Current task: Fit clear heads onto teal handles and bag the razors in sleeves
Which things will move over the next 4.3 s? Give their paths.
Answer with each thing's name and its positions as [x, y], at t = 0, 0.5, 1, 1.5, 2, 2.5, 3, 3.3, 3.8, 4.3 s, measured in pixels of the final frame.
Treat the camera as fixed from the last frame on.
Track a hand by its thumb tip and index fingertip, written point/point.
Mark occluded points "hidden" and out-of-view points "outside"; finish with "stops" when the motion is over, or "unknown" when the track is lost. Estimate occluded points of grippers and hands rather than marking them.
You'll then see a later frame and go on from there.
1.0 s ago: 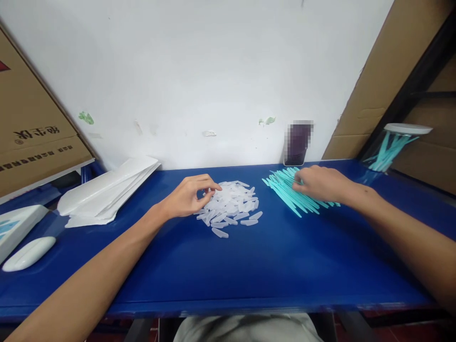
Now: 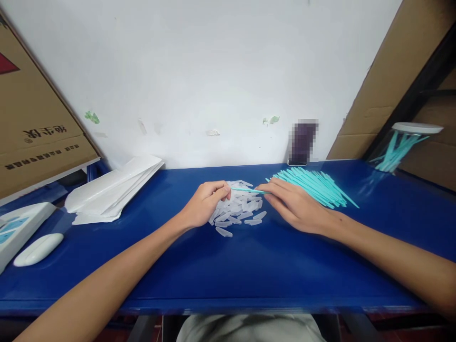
pair of teal razor handles: [249, 190] [249, 193] [257, 188] [256, 218] [254, 228] [251, 229] [250, 231] [250, 230] [254, 224] [197, 174]
clear plastic razor heads: [224, 232] [224, 232] [225, 232] [236, 235] [233, 235] [232, 235] [233, 234] hidden hidden hidden
left hand: [230, 187]/[228, 202] [236, 194]/[237, 202] [223, 234]/[224, 222] [230, 240]/[236, 237] [229, 239]/[235, 238] [228, 238]/[232, 240] [229, 237]/[233, 241] [240, 233]/[240, 232] [249, 231]/[240, 231] [186, 172]/[184, 180]
right hand: [268, 197]/[254, 191] [265, 194]/[254, 195] [270, 190]/[270, 197] [272, 216]/[276, 224] [270, 227]/[260, 228] [268, 229]/[265, 235] [267, 231]/[264, 231] [264, 228]/[269, 234] [261, 221]/[266, 240] [292, 191]/[298, 192]

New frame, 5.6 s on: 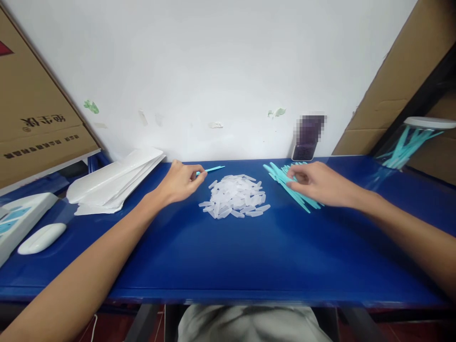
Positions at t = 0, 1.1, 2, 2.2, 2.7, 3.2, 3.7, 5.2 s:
pair of teal razor handles: [282, 177] [266, 178] [258, 190] [258, 192] [256, 194] [257, 195] [255, 204] [259, 211]
left hand: [207, 174]/[204, 181] [228, 231]/[232, 225] [231, 234]/[236, 241] [228, 238]/[231, 239] [222, 232]/[231, 233] [221, 227]/[225, 231] [225, 227]/[230, 232] [240, 214]/[246, 208]
right hand: [289, 183]/[296, 187] [274, 187]/[269, 187] [267, 195]/[262, 197] [267, 196]/[262, 197] [266, 196]/[261, 198] [267, 198]/[262, 199] [267, 205]/[262, 205] [265, 217]/[259, 221]

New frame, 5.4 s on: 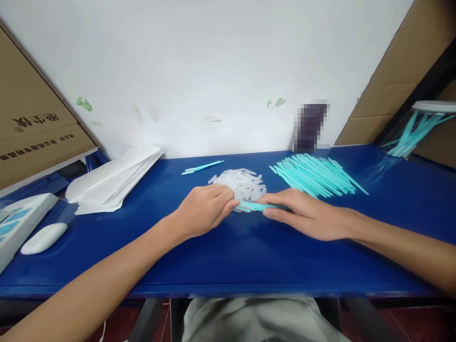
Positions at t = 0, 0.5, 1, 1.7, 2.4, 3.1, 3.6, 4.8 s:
pair of teal razor handles: [256, 206] [218, 155] [202, 172] stops
pair of teal razor handles: hidden hidden hidden [281, 175] [270, 162] [259, 176] [259, 176] [263, 176]
left hand: [238, 203]/[227, 211] [196, 157]/[189, 173] [189, 171]/[183, 177] [199, 167]/[186, 175] [203, 186]/[191, 192] [214, 207]/[209, 209] [211, 188]/[212, 187] [216, 214]/[216, 216]
right hand: [264, 214]/[259, 220] [289, 158]/[282, 160] [289, 183]/[297, 182] [291, 180]/[301, 187] [275, 174]/[277, 173] [269, 183]/[274, 193] [271, 181]/[267, 186] [269, 185]/[284, 193]

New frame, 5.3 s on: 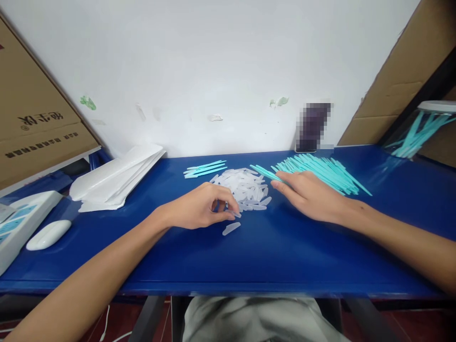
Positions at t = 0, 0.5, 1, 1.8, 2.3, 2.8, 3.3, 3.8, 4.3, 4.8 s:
pair of teal razor handles: [268, 174] [267, 177] [264, 183] [271, 203] [265, 212] [263, 218] [260, 220] [254, 222] [258, 212] [203, 151]
clear plastic razor heads: [232, 228] [237, 238] [242, 228] [247, 223] [246, 222] [245, 223] [245, 223] hidden hidden hidden
left hand: [237, 219]/[239, 220] [234, 234]/[242, 239] [241, 222]/[248, 223] [243, 228]/[238, 227] [240, 224]/[245, 227] [243, 226]/[245, 228] [240, 225]/[242, 228] [244, 224]/[248, 227] [249, 211]/[237, 220] [188, 155]/[184, 168]
right hand: [272, 183]/[287, 193] [272, 184]/[281, 194] [268, 190]/[277, 199] [282, 211]/[287, 222] [280, 218]/[270, 218] [276, 221]/[269, 225] [278, 223]/[252, 218] [267, 225]/[260, 226] [263, 220]/[251, 224] [292, 175]/[297, 174]

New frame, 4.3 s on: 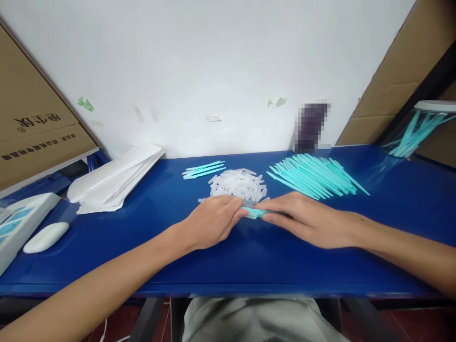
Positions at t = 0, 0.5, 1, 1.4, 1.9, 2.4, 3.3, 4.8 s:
pair of teal razor handles: [255, 213] [201, 152] [202, 168] [203, 168] [203, 169] [203, 169] [203, 169] hidden
bunch of teal razor handles: hidden hidden [279, 178] [278, 184] [284, 189] [285, 189] [285, 184] [271, 172]
clear plastic razor heads: hidden [205, 202] [205, 202] [205, 202] [206, 201] [228, 219] hidden [237, 218]
left hand: [247, 212]/[235, 221] [186, 156]/[183, 169] [190, 168]/[187, 174] [187, 167]/[186, 169] [206, 203]/[203, 200] [227, 224]/[224, 221] [233, 202]/[243, 196] [229, 212]/[251, 211]
right hand: [261, 221]/[250, 225] [291, 175]/[295, 174] [288, 185]/[292, 184] [284, 193]/[293, 195] [289, 191]/[295, 193] [284, 188]/[291, 192] [288, 190]/[296, 192] [261, 199]/[264, 184]

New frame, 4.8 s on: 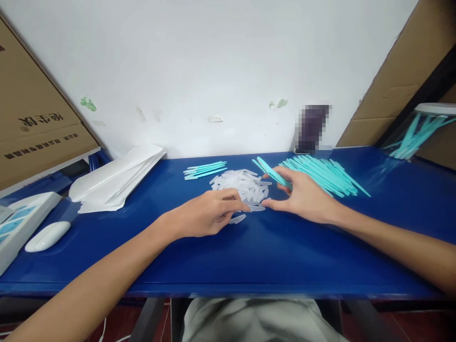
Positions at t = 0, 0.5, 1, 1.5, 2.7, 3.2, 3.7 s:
bunch of teal razor handles: [273, 173] [269, 177] [261, 178] [259, 180] [259, 211] [259, 215] [255, 215]
left hand: [231, 212]/[252, 211] [240, 222]/[249, 226] [244, 212]/[249, 214] [238, 221]/[236, 218] [237, 218]/[244, 220] [235, 217]/[244, 218] [238, 218]/[247, 222]
right hand: [263, 199]/[266, 184] [266, 188]/[265, 188] [269, 183]/[261, 185] [268, 185]/[259, 187] [273, 211]/[266, 213] [273, 214]/[272, 217] [269, 217]/[271, 217]

